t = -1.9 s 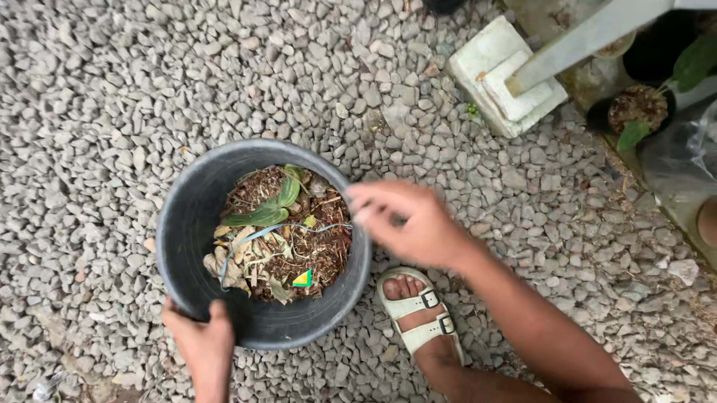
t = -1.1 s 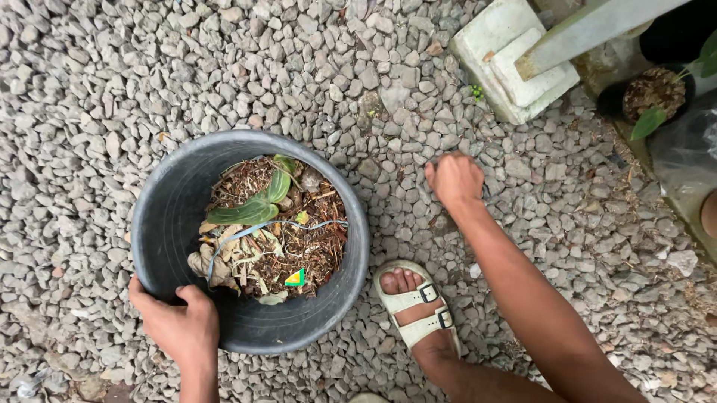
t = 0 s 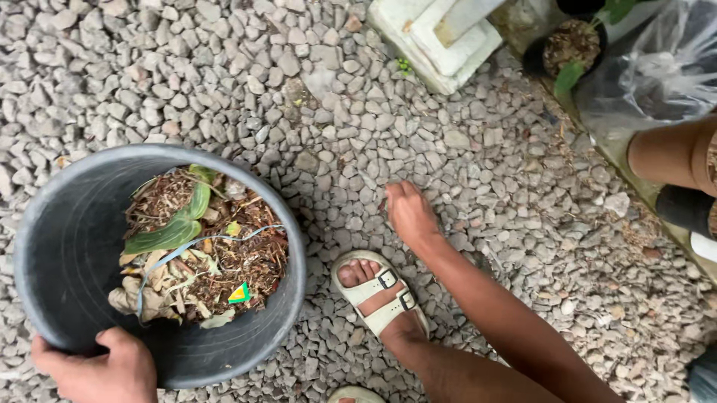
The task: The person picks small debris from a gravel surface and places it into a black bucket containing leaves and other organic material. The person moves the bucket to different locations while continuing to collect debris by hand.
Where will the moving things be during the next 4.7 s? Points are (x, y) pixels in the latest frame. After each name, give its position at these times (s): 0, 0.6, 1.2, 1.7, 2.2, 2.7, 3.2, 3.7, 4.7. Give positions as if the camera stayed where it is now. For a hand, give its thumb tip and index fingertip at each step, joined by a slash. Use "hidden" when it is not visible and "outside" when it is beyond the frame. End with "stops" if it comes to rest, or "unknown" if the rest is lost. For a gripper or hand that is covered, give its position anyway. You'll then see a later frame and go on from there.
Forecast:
black plastic bucket: (160, 266) (143, 263) (176, 256) (196, 254) (201, 249) (218, 250) (237, 250) stops
left hand: (106, 341)/(43, 335) (91, 338)/(35, 328) (110, 337)/(56, 328) (124, 326)/(67, 323) (127, 321)/(75, 315) (146, 316)/(91, 312) (159, 313)/(111, 306) stops
right hand: (389, 193)/(391, 189) (288, 261)/(278, 243) (394, 215)/(399, 198) (396, 210)/(398, 200) (393, 194)/(395, 187) (377, 106)/(369, 88) (387, 98)/(389, 93) (391, 103)/(386, 100) (354, 128)/(352, 120)

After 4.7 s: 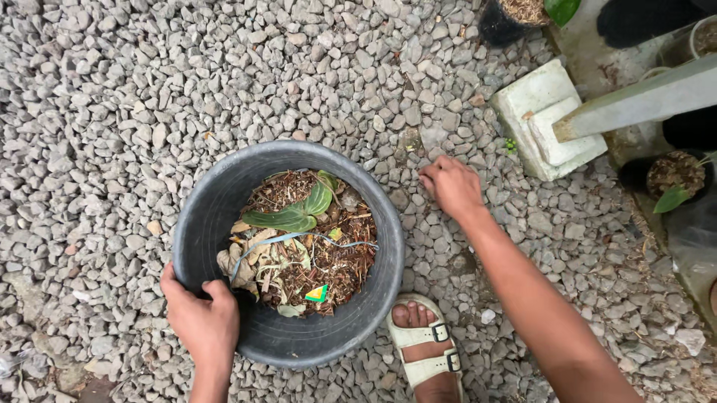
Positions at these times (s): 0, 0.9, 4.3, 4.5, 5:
black plastic bucket: (288, 254) (297, 274) hidden hidden (297, 285)
left hand: (208, 281)/(171, 262) (217, 300)/(181, 282) unknown
right hand: (424, 181)/(424, 174) (520, 53)/(518, 58) (353, 225)/(337, 190) (468, 62)/(470, 48) (472, 56)/(481, 47)

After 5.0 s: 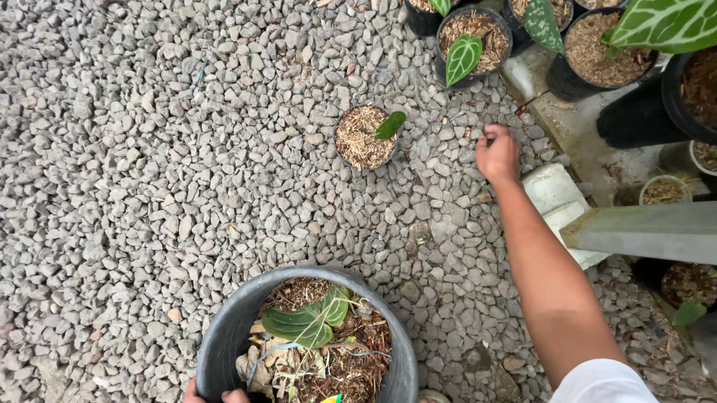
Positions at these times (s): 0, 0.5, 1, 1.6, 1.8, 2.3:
black plastic bucket: (307, 349) (307, 352) (308, 353) (299, 353) (294, 351) (293, 356)
left hand: (227, 385)/(201, 371) (222, 387)/(193, 376) (223, 389)/(192, 381) (220, 387)/(193, 374) (217, 386)/(190, 374) (213, 387)/(183, 378)
right hand: (479, 129)/(488, 121) (472, 128)/(476, 118) (468, 126)/(470, 127) (444, 234)/(432, 222) (361, 354)/(348, 334) (374, 286)/(367, 273)

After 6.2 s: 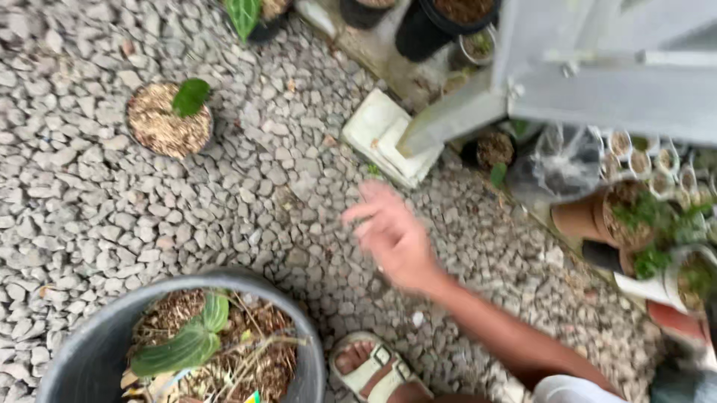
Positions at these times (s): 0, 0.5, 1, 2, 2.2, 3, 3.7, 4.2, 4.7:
black plastic bucket: hidden hidden hidden (272, 337) (284, 318) (301, 300) (353, 352) (131, 259) outside
small black pot with single-leaf seedling: (170, 120) (170, 120) (170, 120) (311, 51) (362, 32) (350, 37) (350, 37) (350, 37) hidden
right hand: (373, 236)/(371, 213) (584, 188)/(640, 178) (353, 194)/(344, 176) (336, 65)/(333, 71) (378, 44)/(376, 49) (349, 254)/(340, 229) (441, 256)/(429, 249) (425, 175)/(422, 181) outside/(154, 2)

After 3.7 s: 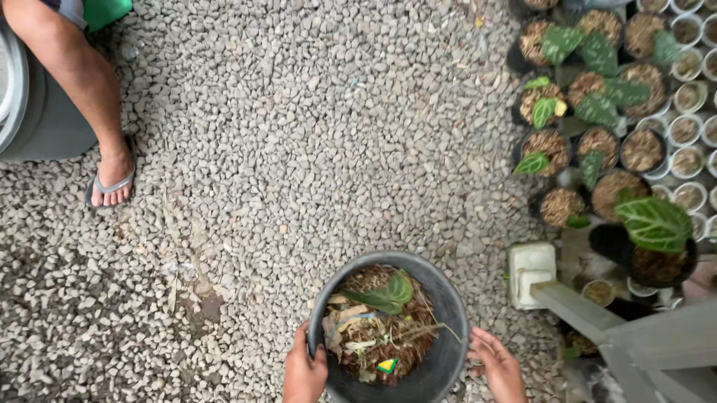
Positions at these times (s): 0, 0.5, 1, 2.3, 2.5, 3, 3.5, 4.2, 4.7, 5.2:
black plastic bucket: (389, 329) (348, 187) (347, 79) (321, 69) (319, 68) (305, 67) (308, 55) (293, 75) (299, 62) (311, 59)
left hand: (319, 346)/(309, 324) (310, 234)/(297, 228) (312, 130)/(301, 122) (297, 113)/(275, 110) (295, 114)/(274, 111) (283, 116)/(266, 115) (285, 107)/(269, 99) (274, 110)/(256, 105) (276, 115)/(254, 107) (288, 109)/(268, 102)
right hand: (477, 340)/(473, 329) (517, 296)/(511, 295) (486, 77)/(478, 80) (466, 49)/(470, 52) (466, 37)/(469, 41) (425, 26)/(428, 9) (478, 71)/(479, 72) (454, 118)/(457, 117) (425, 36)/(427, 24) (456, 114)/(457, 112)

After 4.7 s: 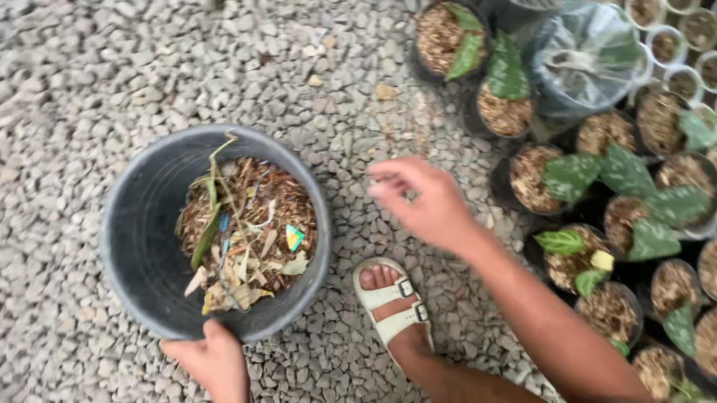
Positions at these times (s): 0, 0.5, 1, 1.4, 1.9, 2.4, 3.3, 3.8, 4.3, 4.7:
black plastic bucket: (215, 234) (230, 233) (233, 230) (234, 227) (231, 228) (230, 226) (210, 225) (210, 225) (207, 224) (217, 221)
left hand: (208, 326)/(174, 327) (221, 323)/(190, 323) (223, 322)/(196, 320) (225, 324)/(195, 319) (222, 325)/(194, 319) (222, 326)/(192, 322) (206, 330)/(174, 324) (206, 332)/(172, 324) (202, 334)/(167, 326) (209, 332)/(180, 322)
right hand: (379, 198)/(373, 178) (434, 221)/(433, 216) (436, 156)/(430, 143) (442, 196)/(444, 187) (396, 201)/(388, 193) (475, 210)/(480, 203) (410, 198)/(405, 190) (484, 233)/(480, 220) (431, 227)/(423, 213) (449, 233)/(441, 217)

